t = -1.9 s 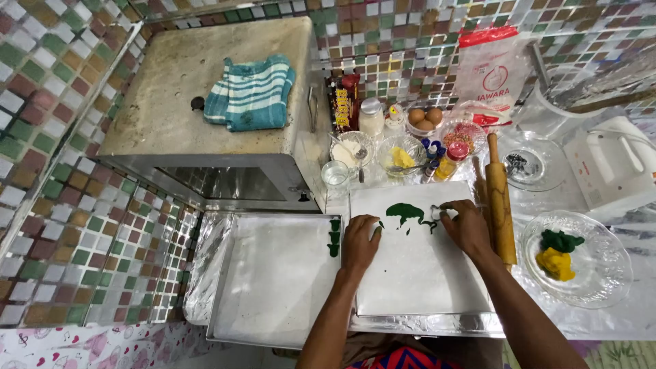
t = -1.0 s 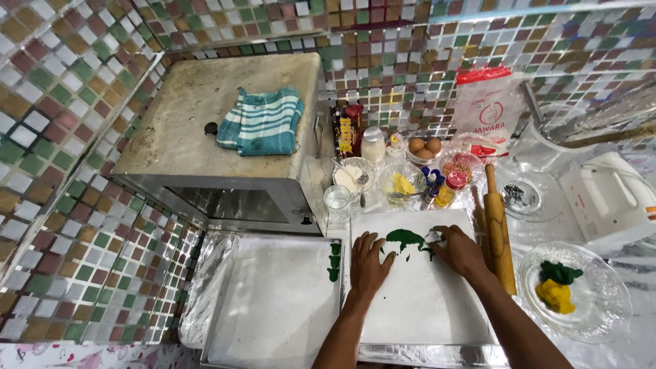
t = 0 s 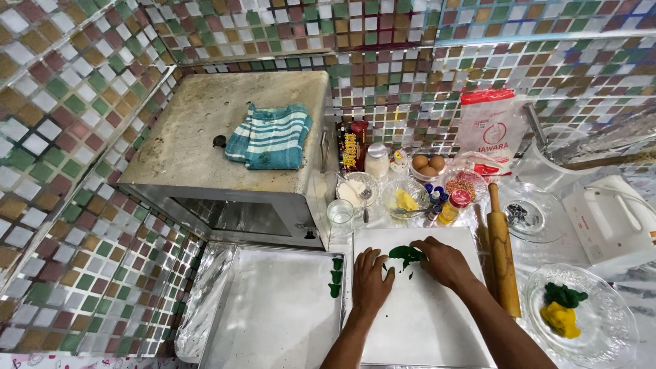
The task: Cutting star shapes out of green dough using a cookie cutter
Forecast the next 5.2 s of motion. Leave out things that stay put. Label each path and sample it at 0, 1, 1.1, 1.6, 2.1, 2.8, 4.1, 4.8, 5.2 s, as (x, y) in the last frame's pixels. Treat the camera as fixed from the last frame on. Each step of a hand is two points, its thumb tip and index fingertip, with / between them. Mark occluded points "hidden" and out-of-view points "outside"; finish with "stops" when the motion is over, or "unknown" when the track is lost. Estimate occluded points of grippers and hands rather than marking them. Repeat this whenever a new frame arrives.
right hand: (426, 262)/(412, 243) (407, 263)/(414, 248) (407, 262)/(414, 247) (401, 265)/(412, 246) (400, 261)/(409, 244) (416, 266)/(407, 244) stops

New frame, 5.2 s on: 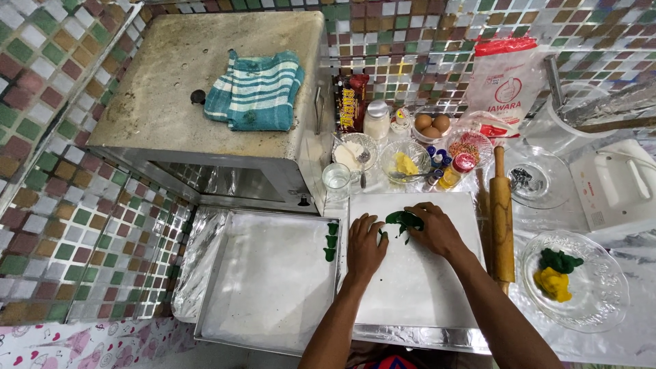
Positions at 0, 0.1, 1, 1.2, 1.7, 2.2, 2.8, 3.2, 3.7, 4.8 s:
right hand: (412, 230)/(406, 209) (413, 230)/(406, 208) (427, 217)/(425, 204) (408, 228)/(412, 213) (414, 225)/(415, 211) (419, 228)/(416, 213) (417, 228)/(416, 214) (429, 223)/(425, 204) (423, 228)/(418, 211) (421, 228)/(420, 216)

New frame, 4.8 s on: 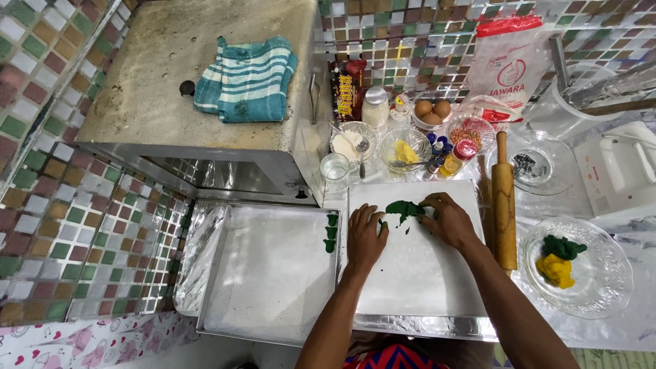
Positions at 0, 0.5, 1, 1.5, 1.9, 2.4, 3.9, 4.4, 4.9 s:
left hand: (384, 222)/(383, 215) (384, 222)/(383, 215) (384, 222)/(383, 215) (386, 224)/(384, 216) (400, 215)/(393, 202) (410, 210)/(381, 181) (399, 207)/(376, 181) stops

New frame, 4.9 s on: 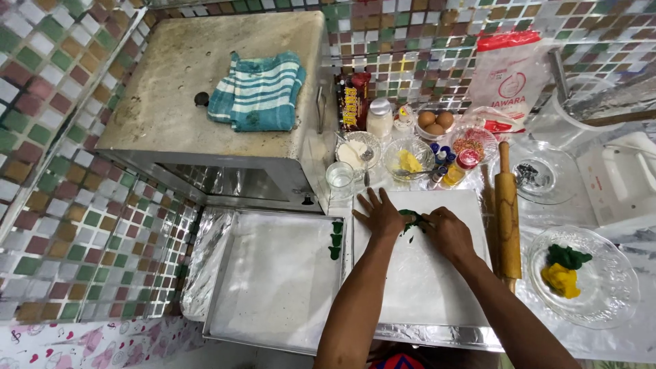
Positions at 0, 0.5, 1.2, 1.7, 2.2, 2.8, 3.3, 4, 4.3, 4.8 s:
small metal cookie cutter: hidden hidden hidden hidden hidden (438, 201) (435, 221) hidden hidden hidden
thin green dough scrap strip: hidden hidden hidden hidden hidden (429, 232) (429, 232) (429, 212) (426, 209) (417, 200)
right hand: (425, 227)/(422, 220) (424, 225)/(414, 217) (423, 222)/(413, 215) (422, 224)/(413, 215) (424, 225)/(413, 213) (438, 209)/(440, 194) (433, 225)/(437, 211) (436, 220)/(438, 214) (432, 212)/(432, 205) (425, 204)/(423, 197)

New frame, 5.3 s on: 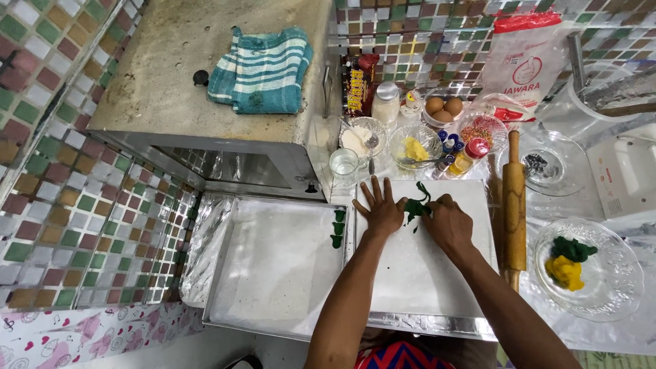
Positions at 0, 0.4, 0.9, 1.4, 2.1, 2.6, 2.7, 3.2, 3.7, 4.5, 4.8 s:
green dough cut-out shape: hidden hidden (421, 212) (424, 212) (424, 217) (426, 215) (427, 214) (432, 217) (429, 216) (363, 211) (330, 214)
left hand: (405, 196)/(385, 180) (405, 197)/(385, 180) (405, 197)/(386, 180) (415, 204)/(386, 181) (411, 201)/(387, 181) (414, 212)/(412, 205) (422, 217)/(419, 212) (424, 218)/(422, 214) (413, 212)/(415, 205) (365, 215)/(362, 207) (329, 217)/(327, 211)

